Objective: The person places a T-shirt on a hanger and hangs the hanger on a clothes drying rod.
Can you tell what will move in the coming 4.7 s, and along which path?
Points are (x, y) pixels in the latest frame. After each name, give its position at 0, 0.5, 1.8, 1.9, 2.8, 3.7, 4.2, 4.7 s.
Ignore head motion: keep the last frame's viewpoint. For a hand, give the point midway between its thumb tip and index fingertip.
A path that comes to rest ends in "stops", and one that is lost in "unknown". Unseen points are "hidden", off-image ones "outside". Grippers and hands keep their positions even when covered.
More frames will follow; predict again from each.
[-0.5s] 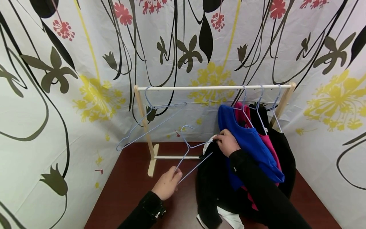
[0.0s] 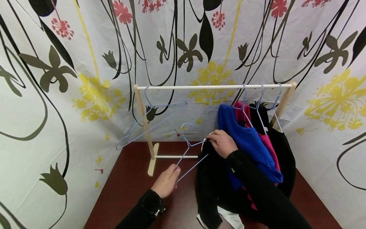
light blue wire hanger: (193, 153) (195, 155) (202, 157) (202, 157) (210, 145) (206, 151) stops
black T-shirt: (213, 180) (213, 182) (217, 189) (216, 188) (212, 187) (209, 188) (210, 187) (210, 185)
left hand: (181, 172) (188, 172) (202, 171) (202, 174) (180, 181) (195, 171) (196, 163) (195, 172)
right hand: (210, 139) (202, 144) (206, 139) (206, 139) (219, 131) (208, 139) (207, 140) (206, 142)

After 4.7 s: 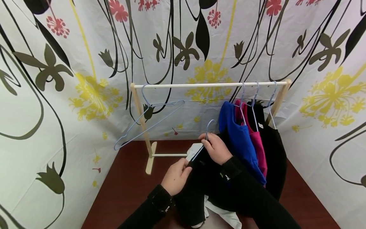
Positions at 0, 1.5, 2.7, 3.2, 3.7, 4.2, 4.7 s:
light blue wire hanger: (202, 148) (212, 120) (227, 108) (224, 111) stops
black T-shirt: (206, 180) (219, 173) (228, 170) (222, 149) stops
left hand: (192, 169) (213, 159) (232, 135) (226, 147) (212, 158) (189, 165) (143, 140)
right hand: (203, 140) (215, 129) (230, 112) (233, 122) (220, 137) (200, 165) (216, 170)

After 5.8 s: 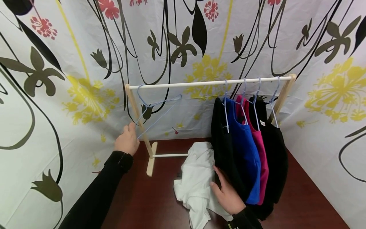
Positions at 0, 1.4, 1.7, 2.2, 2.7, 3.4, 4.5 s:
light blue wire hanger: (149, 116) (166, 145) (169, 147) (167, 149) (168, 150) stops
white T-shirt: (198, 181) (198, 181) (190, 188) (192, 187) (193, 186) (195, 188) (196, 188)
left hand: (136, 133) (155, 169) (162, 171) (161, 173) (161, 175) stops

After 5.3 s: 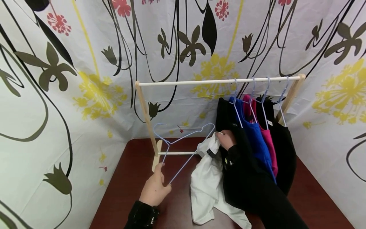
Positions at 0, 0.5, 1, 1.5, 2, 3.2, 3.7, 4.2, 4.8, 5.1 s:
light blue wire hanger: (180, 149) (183, 154) (184, 154) (186, 154) (190, 154) (195, 153) (201, 154) (202, 154) (202, 147) (203, 146)
white T-shirt: (208, 180) (208, 179) (208, 179) (207, 179) (207, 182) (206, 183) (205, 183) (206, 185) (201, 179) (199, 178)
left hand: (168, 175) (170, 177) (170, 178) (171, 178) (175, 174) (187, 168) (185, 162) (198, 169) (171, 171) (166, 173)
right hand: (220, 137) (220, 133) (218, 134) (216, 134) (205, 140) (200, 142) (208, 137) (210, 138) (213, 133) (214, 133)

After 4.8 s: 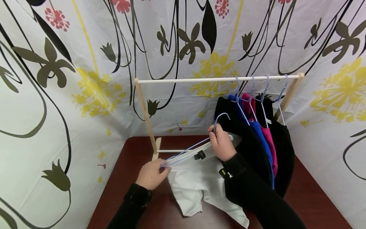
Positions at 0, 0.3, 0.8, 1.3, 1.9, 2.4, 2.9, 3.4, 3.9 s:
light blue wire hanger: (201, 145) (202, 144) (198, 148) (196, 152) (196, 154) (194, 153) (192, 144) (208, 136) (214, 112)
white T-shirt: (200, 176) (199, 175) (196, 177) (201, 182) (202, 183) (201, 184) (200, 176) (204, 175) (211, 173)
left hand: (170, 169) (165, 171) (170, 169) (186, 163) (185, 168) (179, 167) (180, 168) (202, 168) (215, 145)
right hand: (212, 131) (213, 131) (205, 137) (199, 146) (199, 148) (211, 145) (214, 140) (208, 132) (217, 111)

